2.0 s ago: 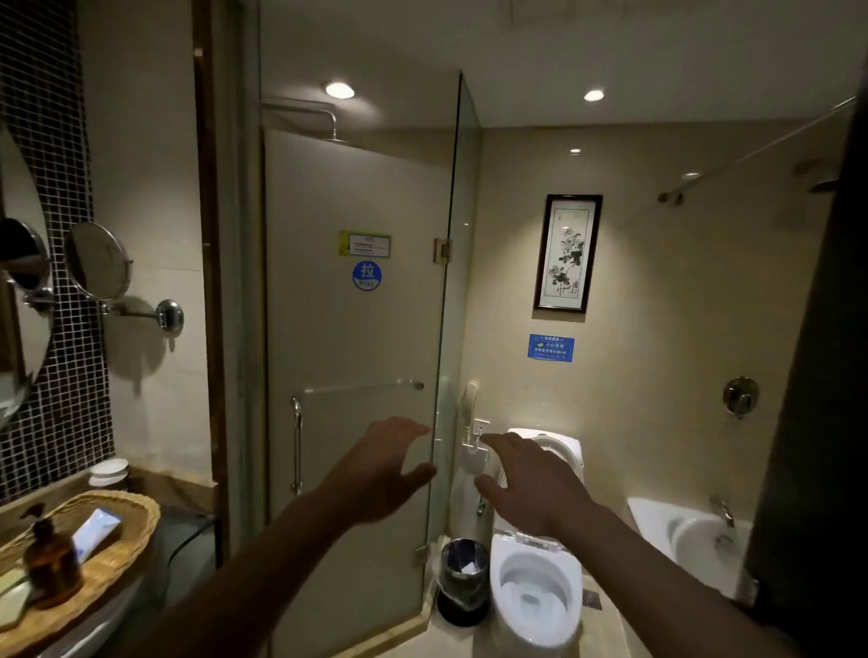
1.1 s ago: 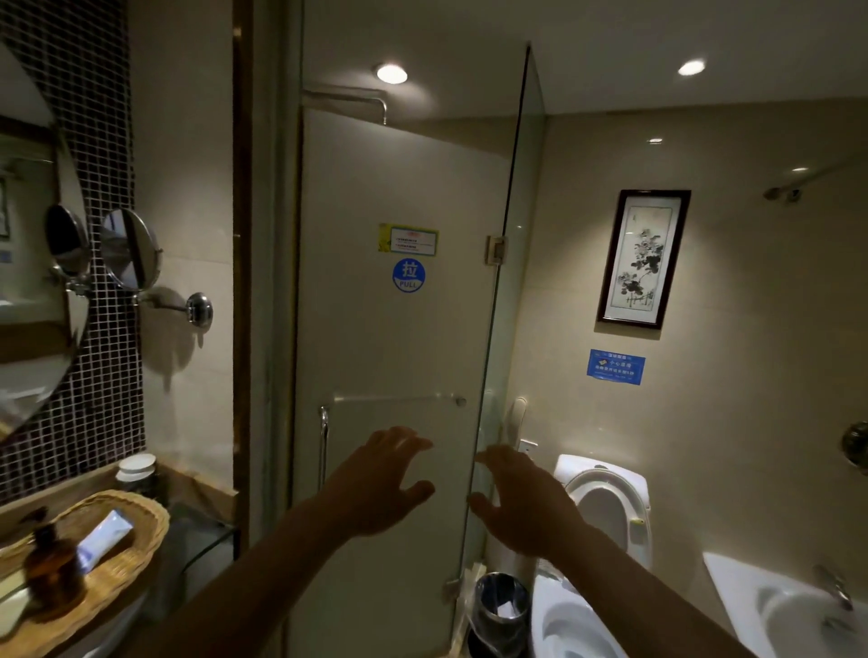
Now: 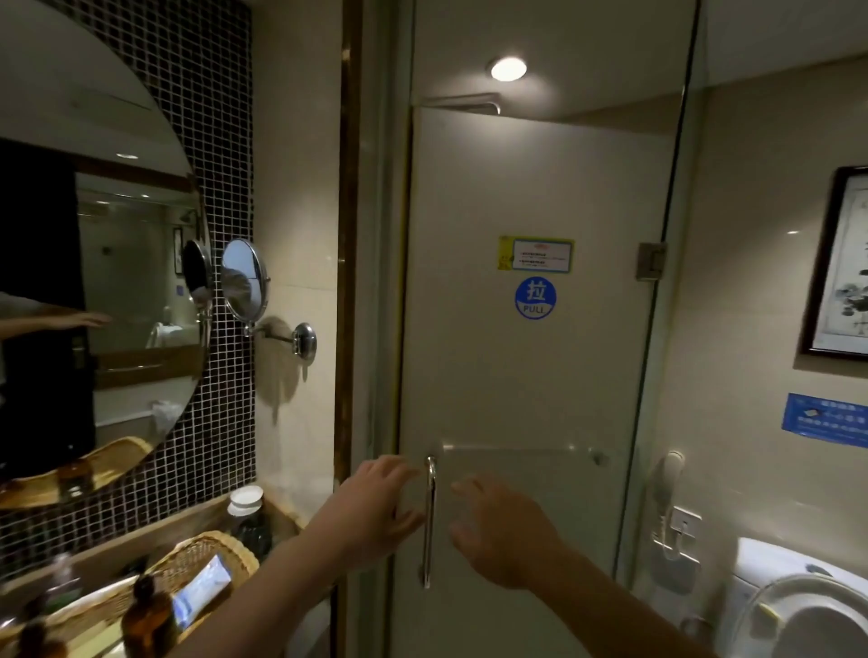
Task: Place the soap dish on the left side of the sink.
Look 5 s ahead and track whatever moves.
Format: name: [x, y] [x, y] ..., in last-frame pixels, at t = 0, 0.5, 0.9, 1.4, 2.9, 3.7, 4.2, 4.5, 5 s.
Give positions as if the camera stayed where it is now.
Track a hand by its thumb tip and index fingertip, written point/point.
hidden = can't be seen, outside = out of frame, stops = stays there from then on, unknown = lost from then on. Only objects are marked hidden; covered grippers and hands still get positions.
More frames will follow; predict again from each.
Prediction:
long pale yellow box: hidden hidden hidden [62, 656] [62, 656] [58, 648] outside [62, 647] [57, 578]
left hand: [426, 507]/[425, 457] [365, 451]/[360, 419] [293, 448]/[284, 417] [230, 434]/[225, 406] [66, 543]/[63, 528] [50, 643]/[49, 633] outside/[41, 653] outside/[45, 649] [40, 604]/[35, 594]
right hand: [449, 521]/[452, 482] [380, 462]/[377, 428] [302, 453]/[300, 425] [238, 438]/[237, 413] [86, 551]/[76, 539] [84, 623]/[71, 630] [79, 642]/[64, 640] [91, 621]/[80, 614] [73, 569]/[67, 529]

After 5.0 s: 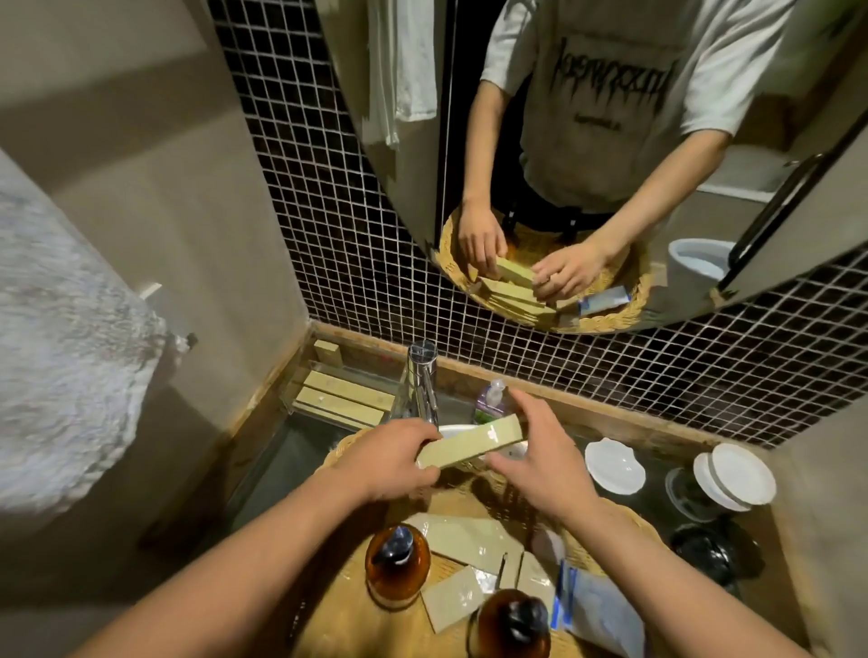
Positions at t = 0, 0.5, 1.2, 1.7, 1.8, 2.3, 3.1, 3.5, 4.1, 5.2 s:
long pale yellow box: [469, 442] [430, 375] [347, 363] [345, 378] [346, 381] [352, 388] [348, 383] stops
long pale yellow box: [468, 540] [468, 540] [468, 540] [468, 540] [468, 540] [468, 540] [468, 540] [468, 540] [468, 540] [424, 523]
left hand: [440, 468]/[448, 437] [393, 396]/[402, 358] [330, 368]/[345, 345] [332, 383]/[346, 362] [334, 383]/[348, 362] [338, 391]/[353, 373] [341, 389]/[356, 369] [354, 377]/[351, 376] [417, 441]/[414, 435] [422, 480]/[421, 490]
right hand: [481, 458]/[503, 389] [453, 383]/[460, 355] [378, 356]/[378, 348] [366, 382]/[365, 369] [367, 382]/[364, 372] [369, 389]/[367, 377] [354, 383]/[347, 363] [371, 410]/[369, 384] [440, 467]/[439, 440] [464, 536]/[454, 511]

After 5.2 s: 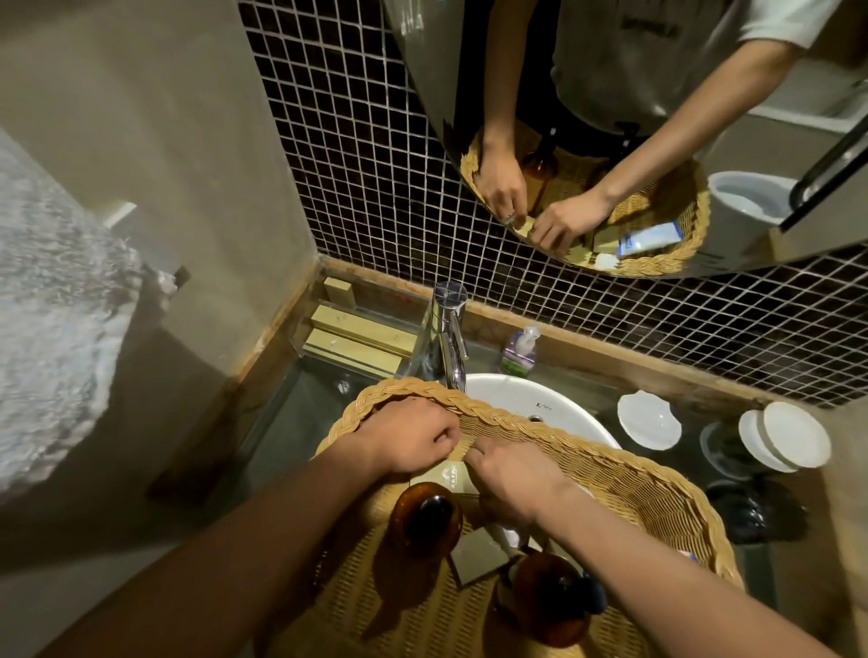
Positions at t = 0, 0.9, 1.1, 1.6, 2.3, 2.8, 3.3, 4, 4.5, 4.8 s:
long pale yellow box: [448, 478] [447, 379] [408, 342] [346, 314] [350, 333] [344, 342] [343, 345] [351, 347] stops
left hand: [449, 437]/[448, 448] [441, 387]/[456, 346] [396, 351]/[412, 313] [336, 321]/[349, 290] [343, 339]/[356, 315] [337, 346]/[354, 318] [336, 355]/[352, 326] [339, 352]/[348, 341] [375, 340]/[382, 313] [427, 360]/[428, 327]
right hand: [491, 494]/[480, 467] [456, 401]/[455, 352] [419, 368]/[410, 312] [362, 332]/[354, 295] [365, 336]/[361, 311] [356, 343]/[353, 325] [357, 350]/[354, 328] [362, 360]/[357, 348] [377, 352]/[369, 309] [428, 382]/[429, 344]

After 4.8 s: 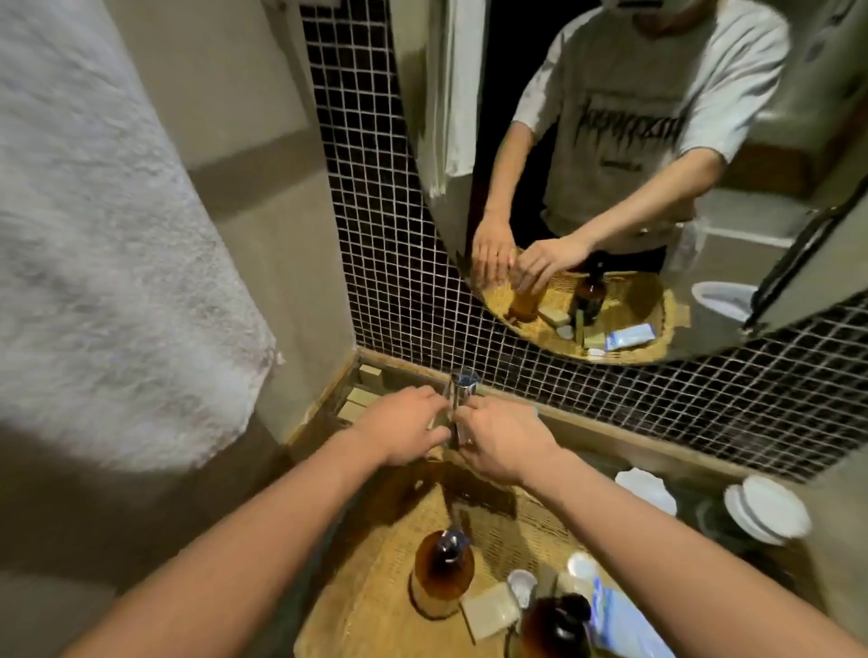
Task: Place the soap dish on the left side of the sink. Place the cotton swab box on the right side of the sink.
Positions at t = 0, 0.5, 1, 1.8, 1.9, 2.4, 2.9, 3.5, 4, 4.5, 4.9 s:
small round white wrapped soap: [583, 566] [583, 566] [583, 566] [583, 566] [583, 566] [584, 557] [584, 548] [586, 545] [592, 558] [597, 551] [602, 541]
small round white wrapped soap: [522, 586] hidden hidden hidden hidden hidden hidden hidden hidden hidden [557, 531]
left hand: [450, 427]/[451, 402] [576, 492]/[567, 459] [597, 542]/[601, 518] [578, 566]/[599, 563] [586, 567]/[595, 561] [586, 568]/[589, 557] [575, 541]/[590, 536] [565, 551]/[581, 506] [519, 573]/[530, 555] [513, 568]/[529, 544] [542, 534]/[549, 515]
right hand: [452, 443]/[452, 414] [604, 520]/[595, 482] [632, 571]/[616, 535] [623, 574]/[612, 545] [623, 579]/[612, 548] [626, 599]/[610, 552] [600, 550]/[592, 516] [599, 554]/[595, 540] [604, 568]/[601, 553] [613, 561]/[608, 548] [615, 550]/[612, 536]

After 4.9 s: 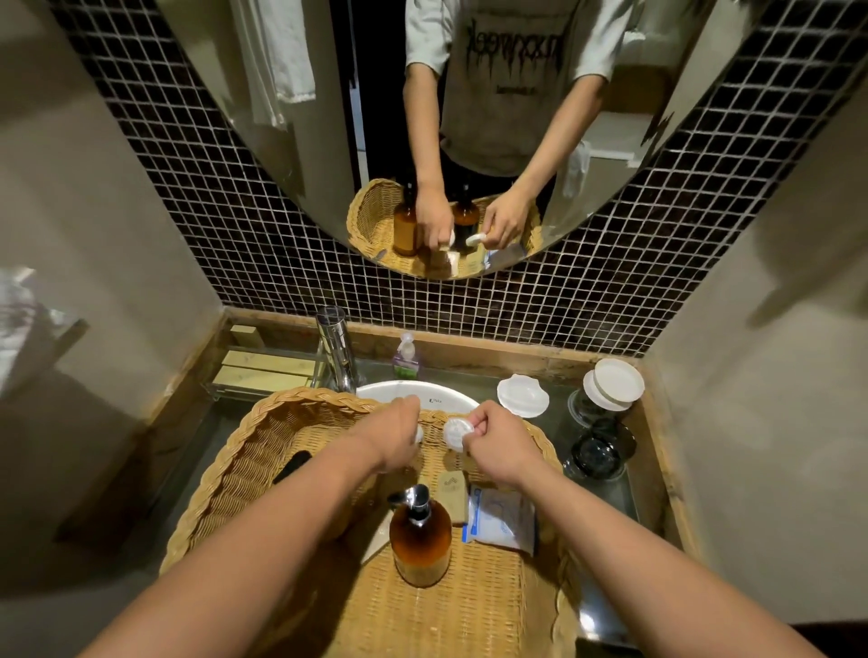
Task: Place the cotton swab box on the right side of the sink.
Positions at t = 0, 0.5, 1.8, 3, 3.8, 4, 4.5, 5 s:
small round white wrapped soap: [458, 434] [468, 426] [524, 398] [535, 394] [534, 395] [522, 394] stops
small round white wrapped soap: [416, 434] [426, 422] [508, 386] hidden hidden hidden hidden hidden
left hand: [413, 442]/[415, 424] [429, 435]/[427, 410] [503, 391]/[516, 372] [523, 407]/[532, 384] [524, 400]/[534, 376] [522, 384]/[524, 370] [491, 384]/[487, 364] [463, 440]/[465, 430]
right hand: [471, 439]/[466, 427] [487, 431]/[479, 422] [537, 395]/[535, 391] [532, 384]/[534, 386] [535, 389]/[536, 380] [541, 387]/[544, 377] [507, 380]/[510, 367] [496, 488]/[480, 461]

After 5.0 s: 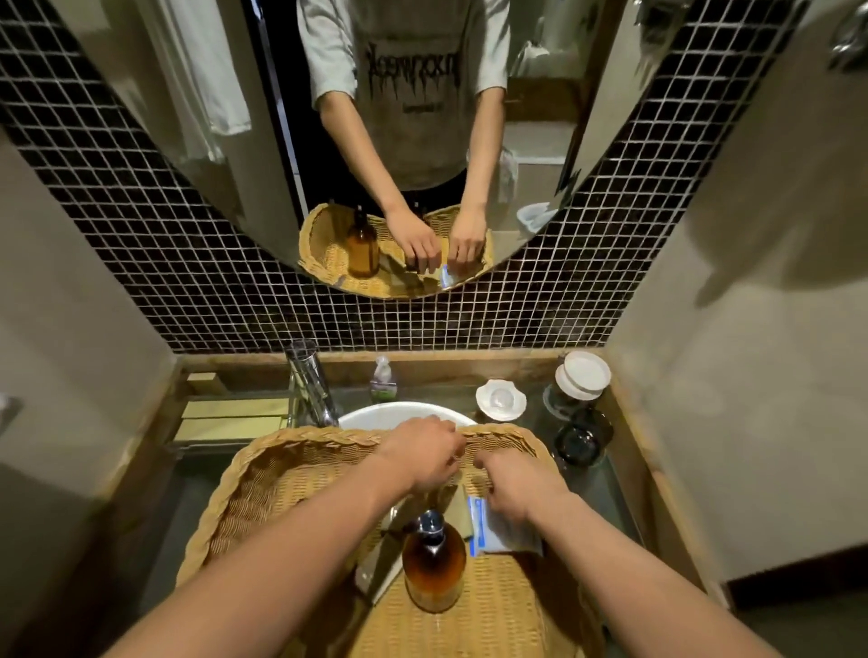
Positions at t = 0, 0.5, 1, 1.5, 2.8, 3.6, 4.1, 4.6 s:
small round white wrapped soap: hidden hidden [472, 512] hidden [508, 391] [496, 392] [502, 396] [503, 394]
blue and white plastic packet: [505, 529] [491, 560] [468, 577] stops
left hand: [459, 457]/[458, 446] [464, 496]/[470, 481] [466, 498]/[467, 487] [458, 497]/[450, 490] [490, 400]/[487, 393] [494, 404]/[493, 397] [495, 406]/[492, 405] [494, 406]/[487, 408]
right hand: [497, 499]/[478, 474] [498, 506]/[480, 482] [487, 521]/[475, 487] [485, 513]/[474, 490] [511, 401]/[509, 376] [491, 396]/[492, 386] [508, 402]/[505, 391] [518, 401]/[513, 388]

